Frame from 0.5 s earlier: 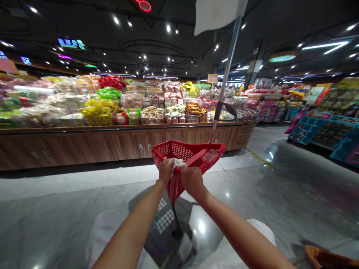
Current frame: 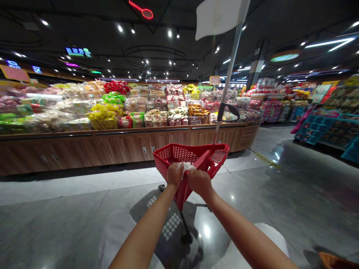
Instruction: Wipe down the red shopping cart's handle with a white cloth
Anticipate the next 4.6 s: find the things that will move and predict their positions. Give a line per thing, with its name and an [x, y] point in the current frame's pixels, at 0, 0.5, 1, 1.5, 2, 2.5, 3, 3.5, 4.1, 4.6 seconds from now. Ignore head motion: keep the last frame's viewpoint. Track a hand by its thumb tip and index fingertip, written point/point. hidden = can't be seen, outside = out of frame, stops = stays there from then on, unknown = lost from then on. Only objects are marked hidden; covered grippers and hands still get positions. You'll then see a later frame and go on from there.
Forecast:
red shopping cart: [185, 166] [182, 173] [178, 174] [176, 172] [175, 172] [176, 171] [174, 171] [178, 171] stops
white cloth: [186, 167] [209, 170] [216, 173] [196, 177] [186, 178] [188, 176] [198, 175] [197, 175] [195, 179] [185, 180]
left hand: [182, 163]/[183, 167] [212, 174]/[210, 169] [220, 172]/[219, 166] [200, 174]/[198, 170] [190, 174]/[190, 170] [189, 174]/[190, 169] [200, 173]/[200, 166] [198, 172]/[197, 166] [197, 175]/[196, 170] [185, 177]/[186, 173]
right hand: [190, 174]/[191, 175] [219, 167]/[221, 172] [220, 166]/[222, 171] [215, 165]/[216, 169] [214, 163]/[215, 169] [212, 163]/[214, 168] [211, 163]/[212, 168] [203, 167]/[203, 167] [205, 170]/[204, 169] [205, 170]/[204, 169]

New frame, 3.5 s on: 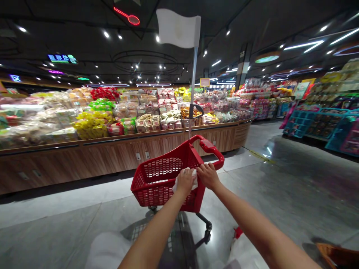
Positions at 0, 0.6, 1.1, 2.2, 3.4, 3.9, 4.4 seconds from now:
white cloth: [193, 179] [191, 184] [181, 185] [185, 184] [171, 188] [170, 192] [186, 187]
left hand: [194, 175]/[192, 169] [192, 179]/[192, 173] [181, 183]/[182, 178] [185, 180]/[185, 176] [173, 184]/[173, 180] [169, 189]/[172, 183] [187, 181]/[188, 176]
right hand: [198, 171]/[198, 170] [201, 173]/[199, 172] [201, 174]/[200, 173] [199, 174]/[198, 173] [200, 174]/[199, 172] [205, 173]/[203, 172] [194, 190]/[188, 176]

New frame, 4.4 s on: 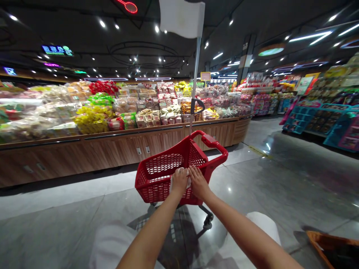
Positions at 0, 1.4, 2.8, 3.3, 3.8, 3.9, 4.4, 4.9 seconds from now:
red shopping cart: [177, 172] [185, 163] [189, 161] stops
white cloth: [186, 179] [176, 192] [182, 191] [190, 191] [173, 193] [171, 194] [187, 192] [181, 187]
left hand: [187, 174]/[187, 169] [179, 193]/[179, 187] [184, 192]/[185, 187] [192, 191]/[192, 187] [190, 191]/[190, 189] [191, 191]/[190, 189] [188, 192]/[187, 189] [182, 188]/[182, 185]
right hand: [193, 182]/[188, 169] [184, 192]/[184, 191] [196, 193]/[195, 191] [196, 193]/[195, 191] [192, 194]/[192, 190] [192, 195]/[191, 191] [192, 194]/[191, 191] [200, 191]/[199, 187]

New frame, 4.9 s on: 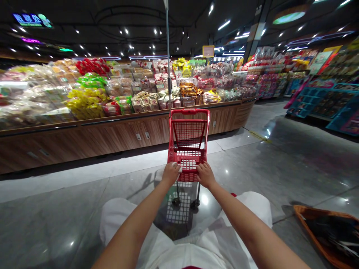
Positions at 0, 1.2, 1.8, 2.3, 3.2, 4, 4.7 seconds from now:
red shopping cart: [188, 146] [187, 143] [188, 144] [186, 142] [174, 139] [172, 140] [171, 138]
white cloth: [179, 171] [176, 166] [187, 165] [196, 165] [187, 156] [190, 153] [184, 152]
left hand: [180, 172]/[179, 169] [174, 167]/[179, 164] unknown
right hand: [198, 174]/[196, 171] [197, 173]/[192, 163] [199, 176]/[194, 166] [201, 175]/[200, 164] [195, 163]/[196, 154] [197, 160]/[195, 149] [197, 160]/[195, 149]

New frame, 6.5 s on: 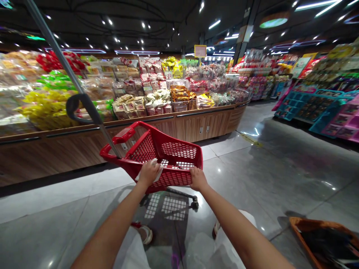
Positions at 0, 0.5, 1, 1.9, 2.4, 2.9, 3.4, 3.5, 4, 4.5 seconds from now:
red shopping cart: [159, 158] [160, 159] [159, 161] [170, 159] [180, 155] [189, 156] [198, 153] [199, 151] stops
white cloth: [156, 170] [177, 175] [128, 172] [111, 161] [146, 154] [156, 142] [182, 143] [193, 147] [174, 147] [175, 148]
left hand: [163, 167]/[161, 167] [186, 172]/[186, 170] [143, 165]/[145, 164] [108, 164]/[118, 156] [147, 163]/[154, 157] [155, 143]/[159, 140] [182, 142]/[187, 136] [195, 145]/[198, 142] [191, 143]/[191, 143] [189, 143]/[189, 144]
right hand: [191, 182]/[190, 171] [190, 180]/[190, 170] [177, 181]/[176, 166] [181, 170]/[178, 158] [157, 158]/[162, 147] [191, 158]/[191, 155] [187, 159]/[193, 149] [191, 159]/[194, 151] [195, 158]/[198, 147] [199, 160]/[200, 148]

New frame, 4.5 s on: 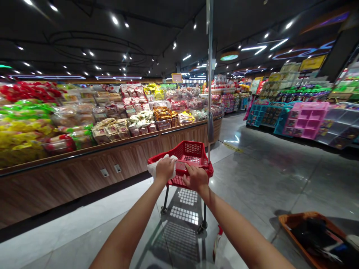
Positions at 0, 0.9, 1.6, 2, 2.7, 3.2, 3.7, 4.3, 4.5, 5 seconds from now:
red shopping cart: [185, 164] [179, 167] [177, 165] [179, 164] [173, 167] [164, 171] [164, 178] [159, 179] [158, 178] [163, 177]
white cloth: [161, 167] [166, 171] [167, 169] [156, 174] [176, 190] [177, 180] [166, 190] [177, 187] [180, 187] [166, 191]
left hand: [175, 160]/[175, 161] [180, 164]/[179, 165] [179, 167]/[178, 162] [162, 170]/[160, 166] [181, 187]/[182, 181] [175, 172]/[177, 175] [165, 181]/[165, 185] [177, 181]/[177, 178] [180, 179]/[180, 177] [166, 187]/[166, 182]
right hand: [185, 175]/[185, 163] [185, 171]/[183, 164] [182, 168]/[181, 162] [193, 163]/[188, 159] [189, 176]/[182, 175] [182, 172]/[183, 177] [196, 172]/[198, 178] [194, 171]/[196, 176] [193, 171]/[195, 176] [196, 169]/[199, 175]

